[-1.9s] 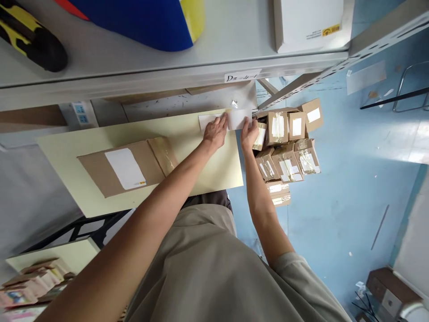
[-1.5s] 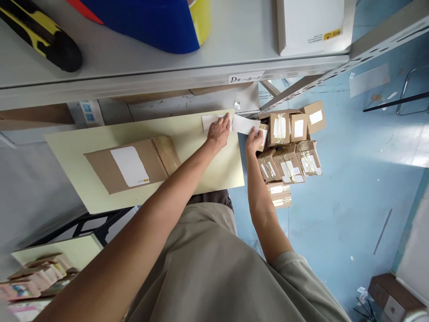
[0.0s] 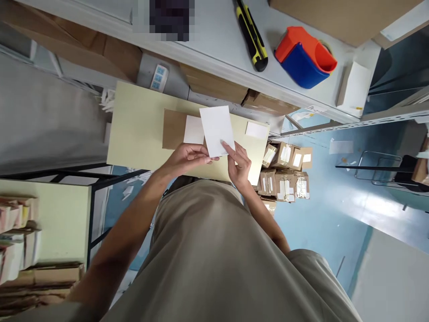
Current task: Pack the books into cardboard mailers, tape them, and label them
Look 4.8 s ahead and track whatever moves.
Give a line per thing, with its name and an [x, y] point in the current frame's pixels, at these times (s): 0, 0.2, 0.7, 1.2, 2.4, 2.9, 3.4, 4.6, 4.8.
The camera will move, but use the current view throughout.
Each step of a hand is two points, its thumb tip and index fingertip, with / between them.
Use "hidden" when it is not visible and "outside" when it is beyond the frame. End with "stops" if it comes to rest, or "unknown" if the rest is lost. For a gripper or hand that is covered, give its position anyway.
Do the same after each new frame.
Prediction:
white shipping label: [217, 131] [201, 127] [157, 113] [103, 112] [117, 136] [117, 128] [150, 138] [193, 143] [190, 143]
left hand: [215, 162]/[211, 159] [196, 160]/[194, 158] [134, 148]/[139, 149] [92, 135]/[100, 138] [109, 139]/[109, 138] unknown
right hand: [230, 152]/[218, 142] [215, 151]/[203, 137] [177, 144]/[169, 126] [126, 143]/[120, 120] [111, 135]/[123, 140] [123, 135]/[140, 145] [156, 142]/[168, 149] [217, 141]/[217, 143] [213, 145]/[214, 148]

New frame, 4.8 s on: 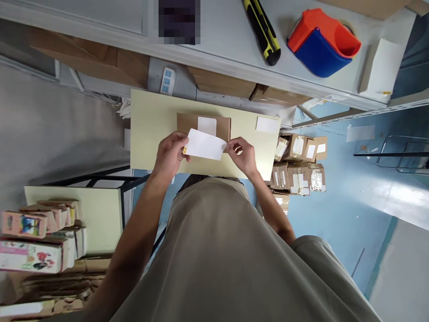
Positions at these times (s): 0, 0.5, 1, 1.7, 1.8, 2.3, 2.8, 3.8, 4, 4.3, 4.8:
white shipping label: [205, 145] [202, 141] [207, 131] [209, 134] stops
left hand: [190, 140]/[185, 141] [195, 132]/[188, 128] [205, 117]/[201, 118] [204, 120]/[201, 120] [203, 120]/[201, 120] [203, 120]/[202, 120] [203, 120]/[202, 120] [203, 120]/[203, 122] [203, 120]/[203, 122] [204, 119]/[205, 122] [202, 123]/[200, 113]
right hand: [227, 145]/[228, 148] [216, 152]/[218, 157] [216, 146]/[216, 150] [216, 150]/[215, 152] [216, 150]/[215, 152] [215, 150]/[214, 152] [215, 152]/[214, 154] [206, 136]/[206, 139] [205, 131]/[205, 136] [207, 121]/[207, 127] [202, 119]/[207, 128]

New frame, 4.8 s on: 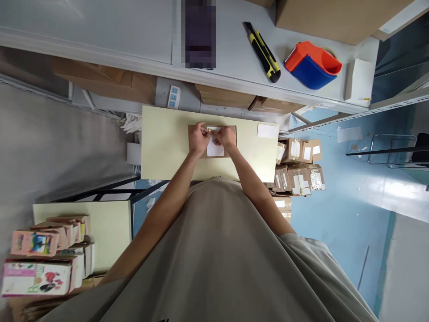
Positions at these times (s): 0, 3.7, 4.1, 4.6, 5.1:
brown cardboard mailer: [212, 141] [266, 190] [280, 213] [296, 244] [312, 234]
white shipping label: [214, 143] [268, 179] [282, 203] [297, 234] [313, 229]
left hand: [210, 132]/[208, 123] [251, 199]/[247, 195] [267, 223]/[264, 215] [285, 249]/[282, 244] unknown
right hand: [210, 129]/[215, 136] [286, 201]/[283, 191] unknown

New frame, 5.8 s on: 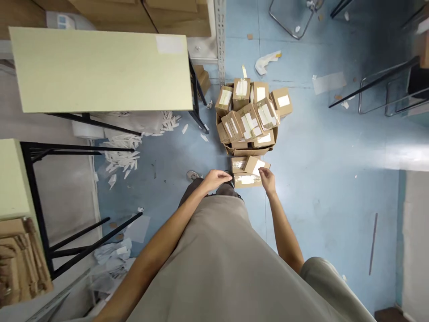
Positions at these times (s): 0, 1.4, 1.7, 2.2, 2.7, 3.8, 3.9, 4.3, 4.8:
left hand: [233, 178]/[230, 178] outside outside outside outside outside outside outside outside
right hand: [259, 168]/[258, 169] outside outside outside outside outside outside outside outside

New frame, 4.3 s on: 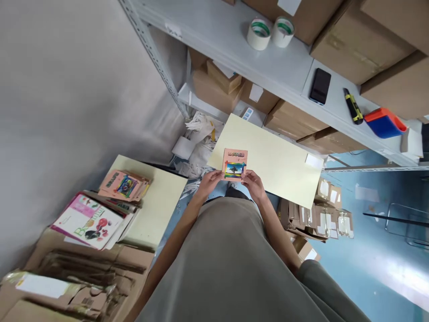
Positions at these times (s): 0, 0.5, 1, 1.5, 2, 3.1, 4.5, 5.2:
small pink book with tree picture: [235, 165] [268, 148] [276, 147] [285, 150] [282, 152] [276, 153] stops
left hand: [226, 173]/[225, 174] [262, 156]/[256, 158] [275, 157]/[271, 157] [274, 155]/[268, 145] [275, 156]/[266, 156] [269, 153]/[259, 147] [264, 149]/[257, 149] [267, 148]/[257, 154]
right hand: [241, 174]/[244, 175] [271, 157]/[270, 157] [274, 153]/[271, 149] [288, 152]/[283, 154] [287, 153]/[278, 151] [284, 154]/[275, 154] [285, 152]/[278, 151] [286, 152]/[277, 157]

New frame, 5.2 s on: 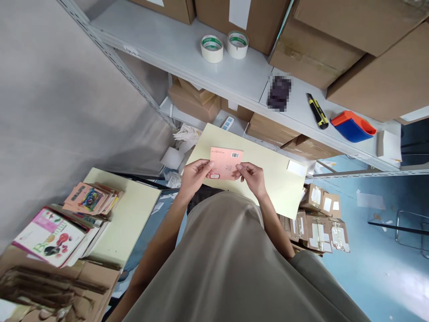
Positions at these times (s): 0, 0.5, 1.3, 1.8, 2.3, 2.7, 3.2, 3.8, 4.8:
small pink book with tree picture: [225, 164] [226, 162] [232, 159] [201, 158] [206, 162] [212, 165] [214, 145] [217, 141] [217, 141]
left hand: [214, 161]/[213, 166] [223, 166]/[223, 163] [227, 163]/[228, 157] unknown
right hand: [237, 164]/[235, 168] [233, 166]/[233, 163] [232, 163]/[234, 158] [201, 174]/[197, 176] [208, 172]/[204, 171] [219, 166]/[220, 170] [218, 147]/[218, 149] [185, 123]/[179, 130] [167, 134]/[165, 141]

